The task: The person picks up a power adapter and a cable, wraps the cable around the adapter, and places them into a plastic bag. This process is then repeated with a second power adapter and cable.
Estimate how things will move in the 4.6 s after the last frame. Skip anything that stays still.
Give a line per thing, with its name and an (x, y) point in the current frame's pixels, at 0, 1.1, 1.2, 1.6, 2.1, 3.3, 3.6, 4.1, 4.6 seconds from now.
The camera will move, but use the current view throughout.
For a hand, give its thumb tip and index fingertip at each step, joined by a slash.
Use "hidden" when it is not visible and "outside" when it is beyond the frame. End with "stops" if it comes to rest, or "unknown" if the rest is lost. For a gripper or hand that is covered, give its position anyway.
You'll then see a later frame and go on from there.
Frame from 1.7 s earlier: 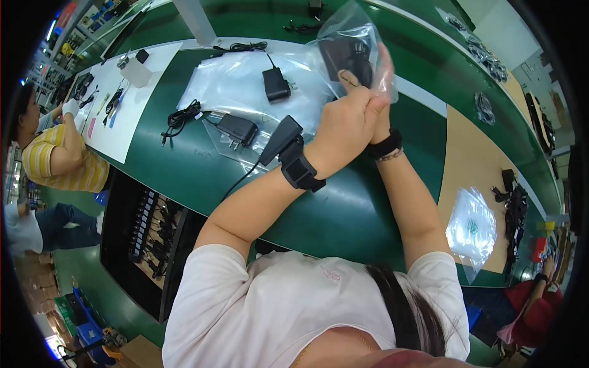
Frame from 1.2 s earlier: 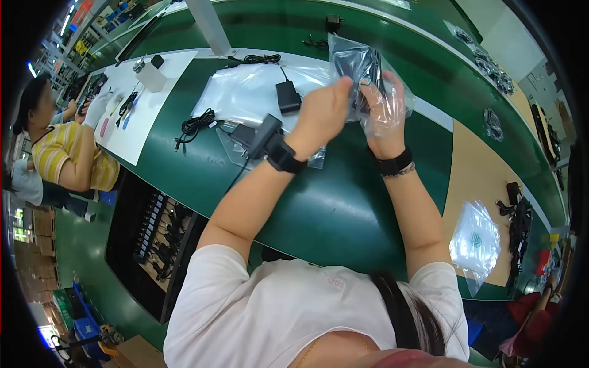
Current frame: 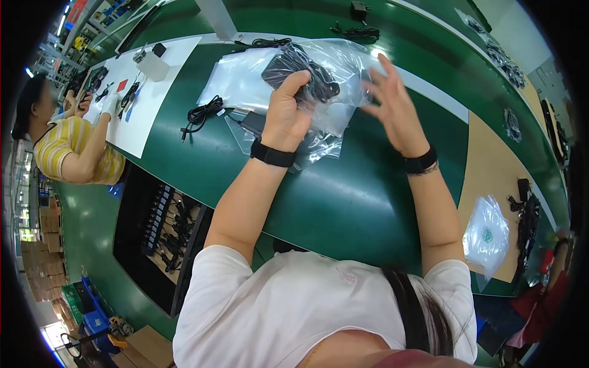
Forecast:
black power adapter with cable: (298, 74) (336, 88) (344, 90) (346, 105) (350, 114) (344, 121) (388, 88) (465, 72) (472, 83)
clear plastic bag: (322, 75) (356, 79) (368, 74) (355, 84) (364, 98) (346, 116) (386, 81) (466, 72) (472, 83)
black power adapter with cable: (358, 16) (358, 16) (358, 16) (358, 16) (358, 16) (358, 16) (358, 16) (358, 16) (431, 27)
left hand: (306, 74)/(309, 68) (360, 101)/(347, 79) (364, 107)/(345, 74) (337, 86)/(336, 94) (347, 92)/(361, 103) (333, 86)/(325, 103) (308, 71)/(315, 74) (291, 74)/(292, 76) (309, 76)/(318, 80)
right hand: (386, 76)/(380, 61) (367, 86)/(351, 83) (376, 80)/(362, 78) (366, 87)/(360, 83) (386, 89)/(380, 83) (354, 99)/(340, 87) (403, 69)/(389, 69) (430, 50)/(440, 49) (419, 29)/(415, 18)

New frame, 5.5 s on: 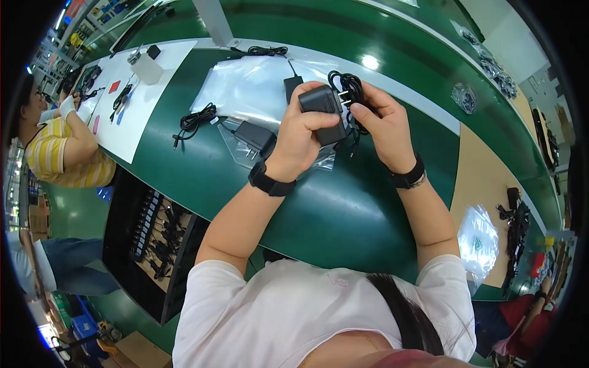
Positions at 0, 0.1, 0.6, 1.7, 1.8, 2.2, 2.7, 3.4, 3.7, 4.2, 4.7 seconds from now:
black power adapter with cable: (329, 110) (327, 112) (323, 106) (323, 127) (329, 124) (328, 115) (322, 104) (463, 88) (482, 96) (513, 112) (512, 110)
clear plastic bag: hidden hidden hidden hidden hidden hidden hidden hidden (326, 91) (324, 94) (324, 107)
left hand: (334, 117)/(328, 85) (334, 105)/(322, 86) (339, 107)/(323, 93) (350, 135)/(325, 101) (350, 136)/(328, 101) (350, 126)/(327, 93) (344, 110)/(316, 85) (371, 77)/(354, 61) (345, 119)/(331, 112) (342, 113)/(331, 113) (327, 98)/(315, 106)
right hand: (354, 105)/(352, 80) (351, 108)/(348, 83) (346, 117)/(346, 93) (354, 104)/(334, 106) (364, 103)/(345, 101) (351, 111)/(338, 102) (346, 116)/(340, 92) (438, 71)/(427, 58) unknown

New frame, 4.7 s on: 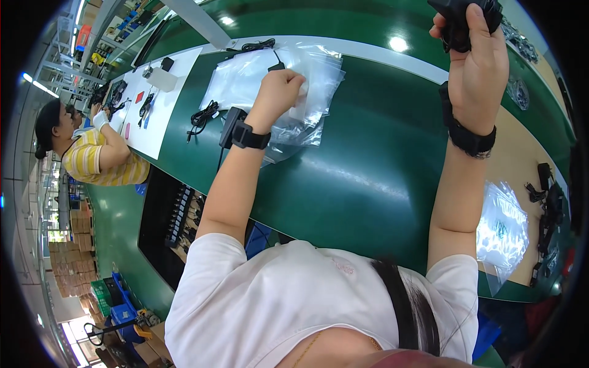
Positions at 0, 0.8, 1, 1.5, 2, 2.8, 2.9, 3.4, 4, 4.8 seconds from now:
black power adapter with cable: (462, 20) (360, 44) (369, 58) (340, 101) (330, 110) (326, 70) (334, 54) (307, 61) (288, 76) (299, 77)
clear plastic bag: (308, 87) (326, 86) (335, 91) (323, 84) (311, 109) (308, 63) (317, 46) (293, 51) (289, 69) (312, 80)
left hand: (308, 78)/(301, 88) (342, 83)/(334, 83) (350, 98)/(345, 96) (329, 76)/(328, 83) (312, 74)/(310, 86) (338, 99)/(342, 98) (342, 99)/(347, 96) (341, 105)/(344, 107) (243, 53)/(268, 51) (312, 85)/(315, 67)
right hand: (481, 9)/(464, 0) (374, 37)/(365, 44) (379, 54)/(370, 60) (348, 119)/(340, 82) (342, 129)/(332, 95) (332, 88)/(332, 89) (334, 76)/(336, 66) (321, 82)/(316, 57) (293, 93)/(298, 60) (320, 71)/(313, 64)

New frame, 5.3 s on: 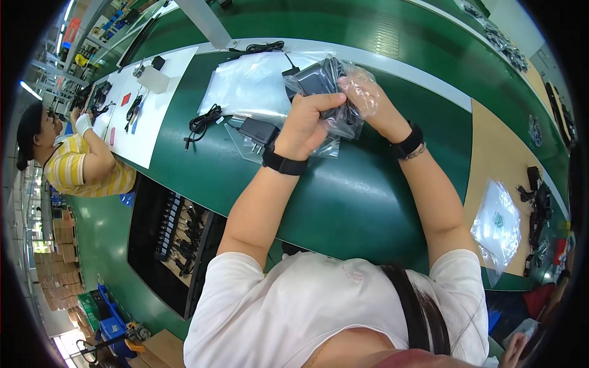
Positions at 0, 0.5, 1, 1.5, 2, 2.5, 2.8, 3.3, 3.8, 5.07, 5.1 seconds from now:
black power adapter with cable: (322, 85) (317, 84) (277, 81) (313, 72) (294, 101) (285, 111) (276, 125) (278, 119) (308, 104) (409, 27) (407, 28)
clear plastic bag: (335, 90) (331, 87) (294, 79) (345, 49) (305, 83) (292, 93) (276, 106) (276, 99) (305, 93) (409, 26) (406, 28)
left hand: (342, 96)/(343, 79) (343, 99)/(345, 80) (310, 76)/(318, 72) (338, 87)/(311, 54) (310, 72)/(313, 78) (302, 71)/(302, 84) (307, 72)/(302, 81) (327, 81)/(334, 81) (323, 75)/(330, 80) (227, 83)/(239, 89) (225, 84)/(238, 90)
right hand: (339, 88)/(337, 82) (353, 77)/(350, 71) (385, 53)/(379, 56) (359, 68)/(336, 62) (331, 101)/(322, 89) (340, 91)/(335, 87) (347, 91)/(341, 83) (363, 68)/(350, 73) (352, 70)/(337, 72) (401, 43)/(404, 34) (405, 44)/(408, 35)

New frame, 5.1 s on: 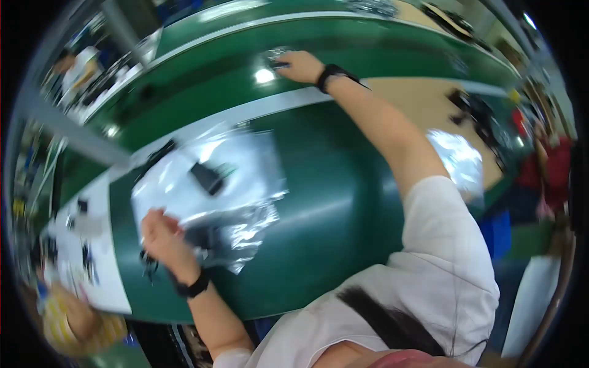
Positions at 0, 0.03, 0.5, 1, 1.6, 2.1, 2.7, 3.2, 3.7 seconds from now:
black power adapter with cable: (278, 59) (277, 62) (328, 56) stops
clear plastic bag: (278, 58) (276, 62) (328, 56) stops
black power adapter with cable: hidden hidden (454, 100) (492, 49) (276, 154) (204, 154) (237, 139) (200, 180) (253, 149)
left hand: (148, 214)/(162, 212) (147, 216)/(161, 214) (156, 200)/(173, 201) (136, 213)/(157, 210) (261, 136)/(243, 94) (181, 141)/(179, 125) (256, 134)/(221, 125) (250, 161)/(179, 151) (288, 151)/(244, 132)
right hand: (279, 71)/(278, 60) (283, 70)/(282, 59) (468, 99)/(470, 91) (506, 51)/(506, 53) (322, 151)/(304, 42) (291, 94)/(263, 97) (268, 152)/(248, 111) (263, 147)/(245, 163) (286, 108)/(263, 100)

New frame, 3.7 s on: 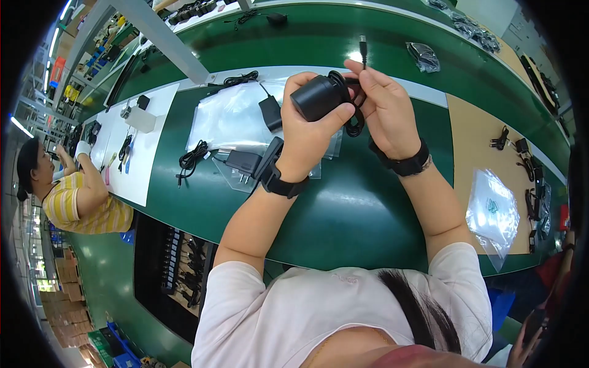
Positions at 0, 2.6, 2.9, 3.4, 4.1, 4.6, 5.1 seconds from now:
black power adapter with cable: (324, 97) (407, 35) (410, 31) (429, 56) (363, 60) (379, 90) (351, 129)
clear plastic bag: hidden hidden (308, 106) (302, 124) (320, 129) (330, 129) (326, 127)
left hand: (352, 108)/(322, 80) (299, 105)/(285, 103) (330, 123)/(320, 124) (310, 118)/(305, 124) (320, 116)/(306, 123) (338, 114)/(325, 122) (330, 102)/(328, 101)
right hand: (363, 76)/(347, 63) (411, 54)/(409, 31) (414, 50)/(413, 32) (437, 47)/(423, 39) (377, 63)/(365, 70) (394, 95)/(377, 100) (358, 142)/(361, 112)

